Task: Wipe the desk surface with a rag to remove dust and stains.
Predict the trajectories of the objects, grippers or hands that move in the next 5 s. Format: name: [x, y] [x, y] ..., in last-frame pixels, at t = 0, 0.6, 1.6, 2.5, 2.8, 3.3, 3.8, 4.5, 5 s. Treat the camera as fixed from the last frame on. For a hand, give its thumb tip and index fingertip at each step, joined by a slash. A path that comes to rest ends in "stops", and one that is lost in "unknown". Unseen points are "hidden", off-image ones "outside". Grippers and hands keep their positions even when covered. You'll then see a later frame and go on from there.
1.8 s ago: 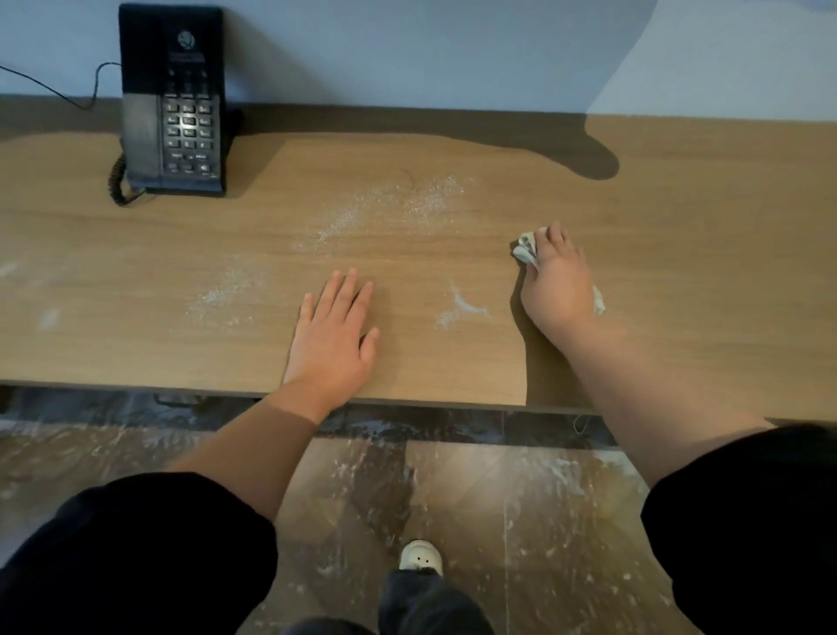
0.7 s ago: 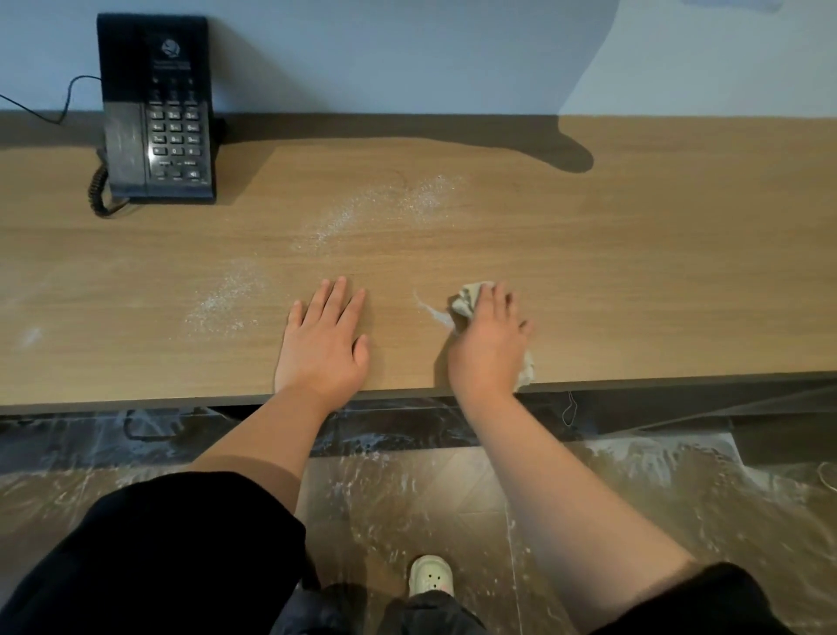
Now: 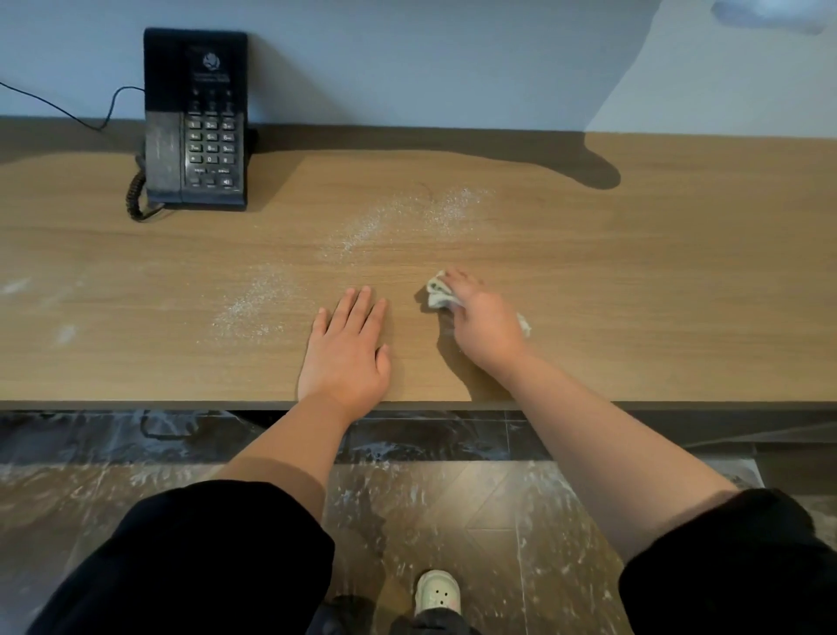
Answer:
pale cleaning rag: [443, 295] [463, 310] [509, 270] [491, 178] [446, 220] [504, 158] [437, 148] [461, 172] [449, 220]
left hand: [384, 337]/[378, 288] [383, 335]/[375, 286] [391, 337]/[376, 286] [358, 225]/[347, 194] stops
right hand: [456, 297]/[445, 266] [471, 320]/[461, 289] [521, 282]/[516, 245] [499, 183]/[497, 167] [469, 224]/[449, 195] [508, 162]/[504, 161] [451, 155]/[438, 138] [476, 178]/[463, 152] [467, 224]/[446, 215]

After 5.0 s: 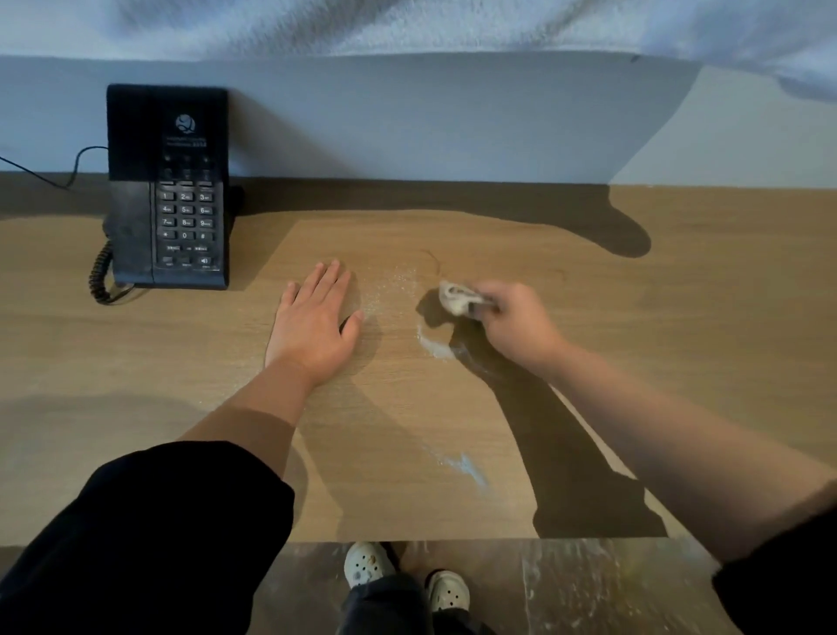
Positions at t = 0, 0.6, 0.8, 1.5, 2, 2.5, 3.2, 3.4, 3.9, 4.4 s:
pale cleaning rag: [459, 300] [486, 300] [523, 303] [506, 278] [613, 222] [569, 260] [662, 185] [598, 197] [580, 189] [552, 302]
left hand: [357, 305]/[344, 262] [358, 304]/[344, 263] [357, 305]/[345, 264] [358, 305]/[344, 264] [491, 265]/[488, 216] [518, 257]/[513, 222] [519, 264]/[515, 221] [520, 264]/[515, 221] [514, 263]/[511, 220] [509, 259]/[507, 218]
right hand: [480, 306]/[455, 292] [505, 314]/[487, 279] [547, 329]/[533, 288] [529, 305]/[518, 263] [626, 241]/[626, 205] [595, 276]/[573, 240] [676, 196]/[663, 199] [617, 209]/[605, 195] [594, 198]/[580, 183] [582, 311]/[547, 289]

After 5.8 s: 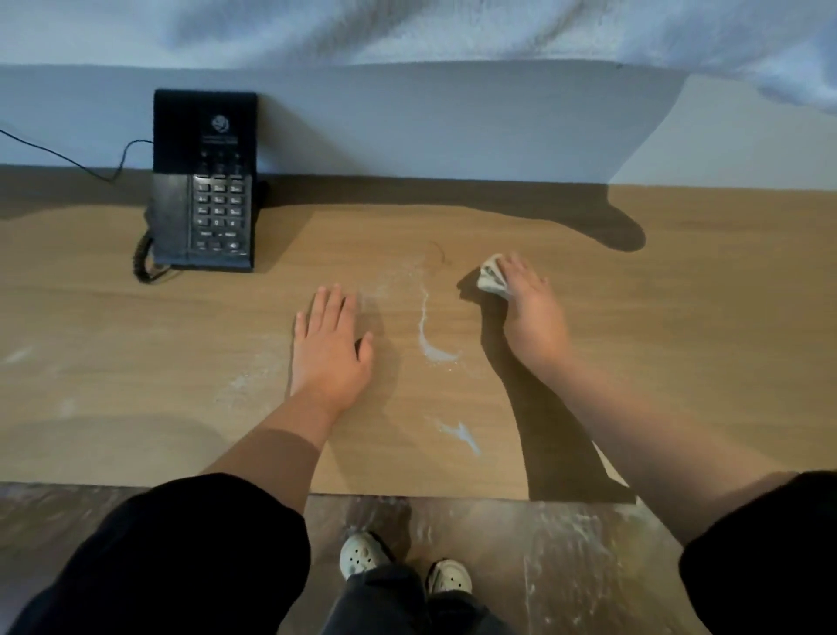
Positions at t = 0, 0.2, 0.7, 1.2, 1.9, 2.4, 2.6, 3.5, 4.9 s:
pale cleaning rag: [493, 278] [478, 287] [475, 224] [400, 281] [415, 321] [417, 340] [419, 390] [429, 395] [416, 370]
left hand: [364, 329]/[348, 285] [364, 333]/[351, 293] [364, 335]/[352, 292] [364, 336]/[352, 294] [364, 337]/[354, 293] [361, 335]/[353, 292] [367, 335]/[353, 293] [339, 428]/[337, 370] [341, 428]/[339, 370]
right hand: [521, 302]/[505, 257] [500, 313]/[494, 265] [489, 240]/[486, 204] [419, 282]/[389, 263] [438, 320]/[404, 301] [438, 338]/[401, 326] [439, 385]/[400, 379] [450, 410]/[423, 373] [434, 380]/[410, 348]

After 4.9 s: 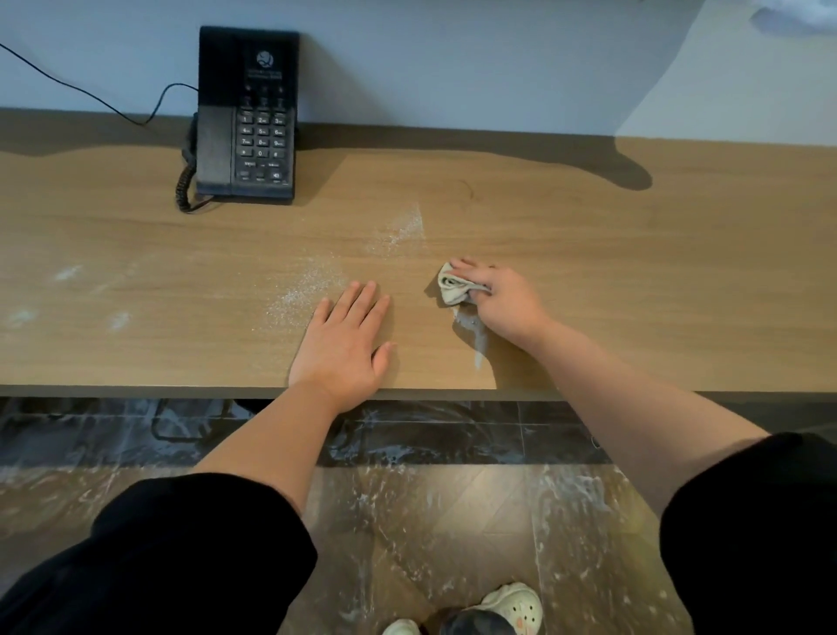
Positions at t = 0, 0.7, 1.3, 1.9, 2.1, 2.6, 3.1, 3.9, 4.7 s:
pale cleaning rag: [456, 287] [438, 366] [490, 298] [512, 284] [456, 340] [518, 273] [472, 301] [562, 261] [477, 217]
left hand: [391, 336]/[385, 286] [389, 334]/[384, 285] [388, 333]/[383, 285] [388, 333]/[384, 286] [388, 334]/[383, 285] [388, 334]/[383, 285] [390, 334]/[385, 286] [389, 333]/[384, 286] [339, 270]/[331, 224]
right hand: [474, 294]/[450, 267] [464, 367]/[427, 344] [512, 309]/[495, 281] [528, 290]/[522, 269] [469, 356]/[461, 314] [507, 279]/[514, 255] [480, 313]/[464, 282] [556, 270]/[585, 239] [486, 232]/[493, 203]

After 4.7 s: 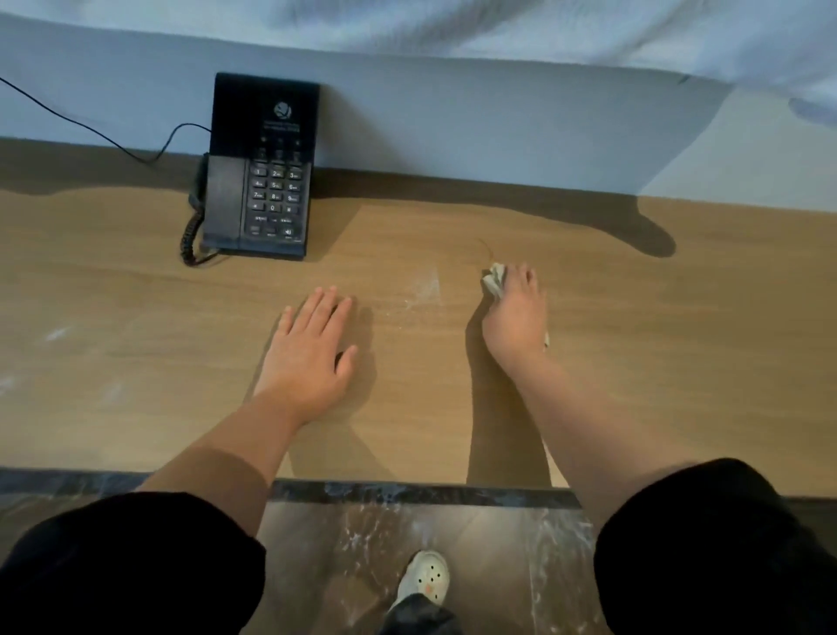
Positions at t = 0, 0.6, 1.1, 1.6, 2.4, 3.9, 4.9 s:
pale cleaning rag: [496, 281] [492, 230] [393, 303] [452, 193] [425, 250] [384, 361] [527, 372]
left hand: [352, 339]/[345, 288] [350, 310]/[344, 270] [350, 312]/[345, 272] [347, 311]/[345, 268] [344, 312]/[341, 269] [345, 313]/[343, 269] [283, 393]/[290, 339]
right hand: [505, 299]/[513, 267] [501, 236]/[505, 215] [418, 315]/[390, 278] [462, 202]/[454, 188] [441, 252]/[421, 250] [418, 370]/[378, 344] [540, 409]/[540, 357]

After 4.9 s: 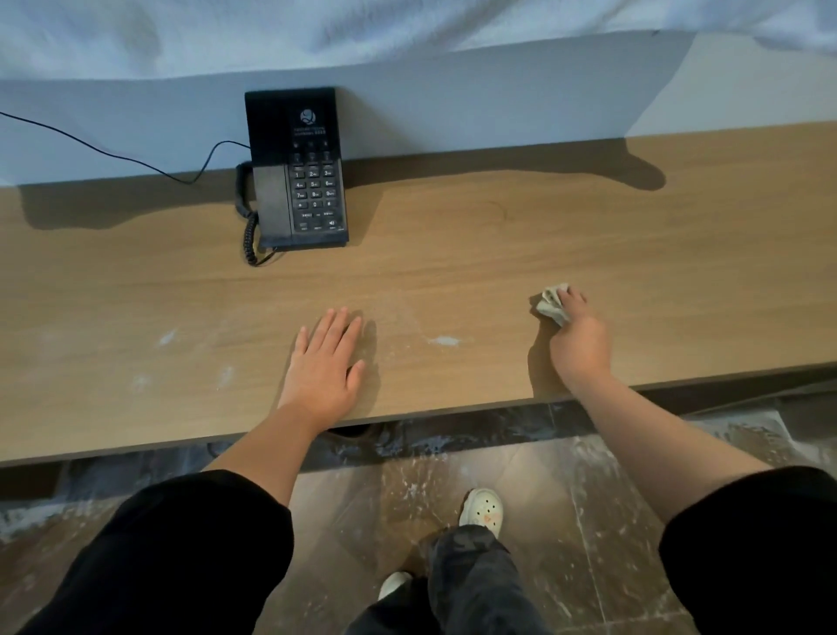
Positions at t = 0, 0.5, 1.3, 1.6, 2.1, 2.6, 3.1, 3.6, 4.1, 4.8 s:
pale cleaning rag: [553, 306] [441, 328] [465, 267] [433, 252] [376, 344] [375, 214] [359, 287] [390, 264] [430, 287] [388, 334]
left hand: [359, 355]/[354, 311] [333, 367]/[322, 326] [332, 372]/[324, 327] [332, 372]/[325, 328] [332, 372]/[324, 326] [333, 372]/[324, 328] [332, 372]/[325, 326] [331, 372]/[323, 323] stops
right hand: [569, 334]/[562, 292] [448, 353]/[451, 308] [478, 286]/[475, 250] [448, 268]/[440, 236] [403, 347]/[368, 325] [388, 226]/[378, 204] [382, 295]/[348, 272] [403, 270]/[385, 252] [435, 293]/[417, 285] [393, 343]/[383, 319]

